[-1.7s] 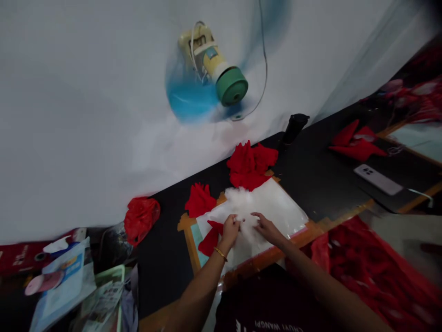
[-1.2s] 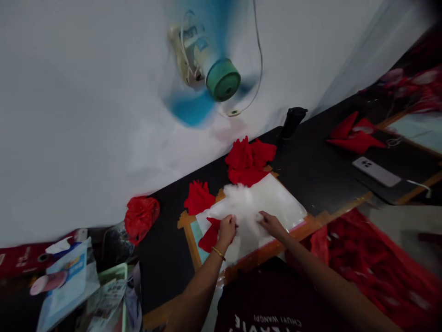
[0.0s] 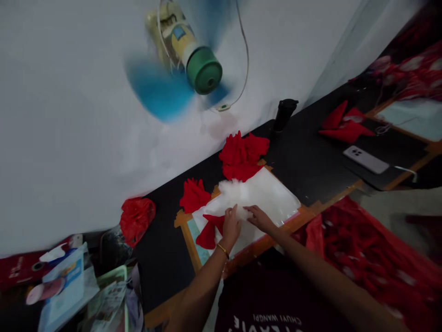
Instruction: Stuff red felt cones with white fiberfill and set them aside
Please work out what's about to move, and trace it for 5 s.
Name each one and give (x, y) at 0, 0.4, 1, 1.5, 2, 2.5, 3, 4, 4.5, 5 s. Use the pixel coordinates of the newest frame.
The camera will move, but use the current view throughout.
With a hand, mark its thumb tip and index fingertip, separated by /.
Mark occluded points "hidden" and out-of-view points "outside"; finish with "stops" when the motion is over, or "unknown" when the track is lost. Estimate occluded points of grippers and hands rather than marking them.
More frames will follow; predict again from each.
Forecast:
wad of white fiberfill: (242, 214) (242, 220) (246, 216) (242, 217) (242, 215) (244, 216) (244, 219) stops
left hand: (238, 223)/(238, 209) (235, 217)/(236, 221) (245, 219)/(242, 212) (236, 212)/(237, 219) (235, 217)/(234, 220) (238, 214)/(239, 213) (242, 221)/(244, 222) (239, 220)/(239, 223) (241, 221)/(238, 224) (240, 221)/(239, 220)
right hand: (249, 219)/(244, 210) (250, 214)/(246, 213) (249, 211)/(248, 214) (245, 213)/(246, 201) (251, 215)/(246, 209) (251, 220)/(246, 213) (247, 223)/(246, 220) (258, 219)/(258, 222) (252, 222)/(251, 224) (252, 220)/(251, 221)

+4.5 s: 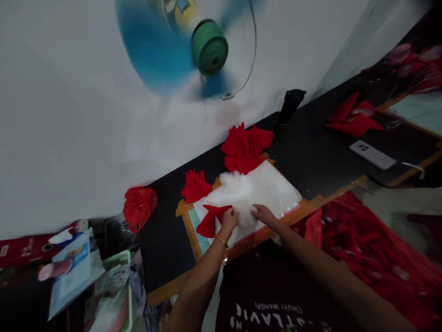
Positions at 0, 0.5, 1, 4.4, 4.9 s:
red felt cone: (218, 212) (218, 212) (218, 213) (182, 226) (178, 233)
wad of white fiberfill: (245, 214) (245, 212) (244, 209) (211, 216) hidden
left hand: (241, 212)/(238, 215) (239, 212)/(239, 211) (241, 215)/(235, 207) (194, 207)/(197, 197) (213, 211)/(199, 198)
right hand: (252, 213)/(250, 215) (252, 211)/(251, 212) (246, 219)/(243, 197) (211, 222)/(200, 213) (206, 218)/(201, 213)

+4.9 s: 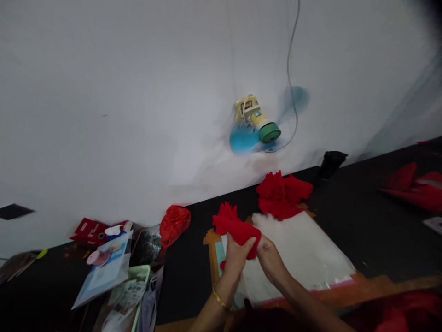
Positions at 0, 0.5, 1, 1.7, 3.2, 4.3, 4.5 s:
wad of white fiberfill: hidden hidden hidden (248, 221) (242, 238) stops
left hand: (254, 236)/(240, 223) (226, 221)/(222, 216) (245, 229)/(239, 223) unknown
right hand: (248, 239)/(243, 235) (239, 251)/(233, 227) (240, 243)/(234, 227) (250, 244)/(241, 227) (250, 255)/(236, 242) (253, 264)/(238, 251) (255, 262)/(240, 247)

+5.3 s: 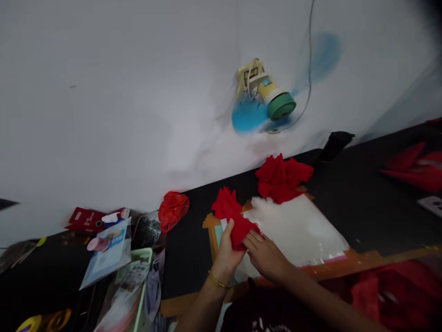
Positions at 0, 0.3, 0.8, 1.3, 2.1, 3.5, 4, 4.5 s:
red felt cone: (242, 230) (240, 228) (245, 223) (253, 225) (256, 228) (268, 230) (286, 233) (371, 222)
wad of white fiberfill: (241, 229) (241, 231) (248, 239) (255, 247) (267, 238) hidden hidden (370, 231)
left hand: (239, 221)/(244, 221) (236, 216)/(236, 218) (254, 231)/(253, 225) (260, 229)/(260, 227) (263, 222)/(262, 221) (272, 222)/(271, 237) unknown
right hand: (250, 248)/(238, 241) (267, 248)/(252, 237) (267, 228)/(260, 216) (250, 207)/(244, 212) (274, 225)/(268, 222) (277, 239)/(272, 232) (296, 236)/(288, 233) (383, 214)/(376, 223)

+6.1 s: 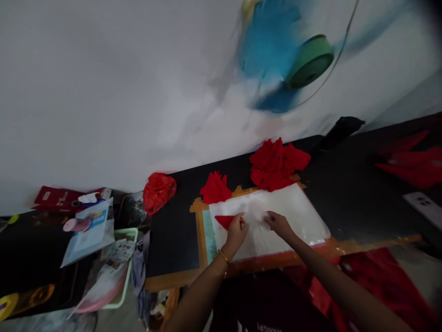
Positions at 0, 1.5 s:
wad of white fiberfill: (255, 215) (251, 235)
left hand: (248, 225)/(244, 215) (243, 240)/(241, 228)
right hand: (265, 217)/(263, 219) (263, 236)/(260, 236)

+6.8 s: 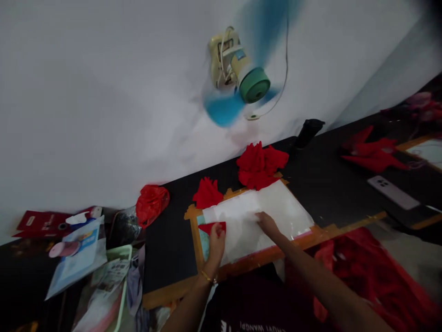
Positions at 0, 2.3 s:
left hand: (225, 230)/(220, 223) (246, 221)/(242, 219)

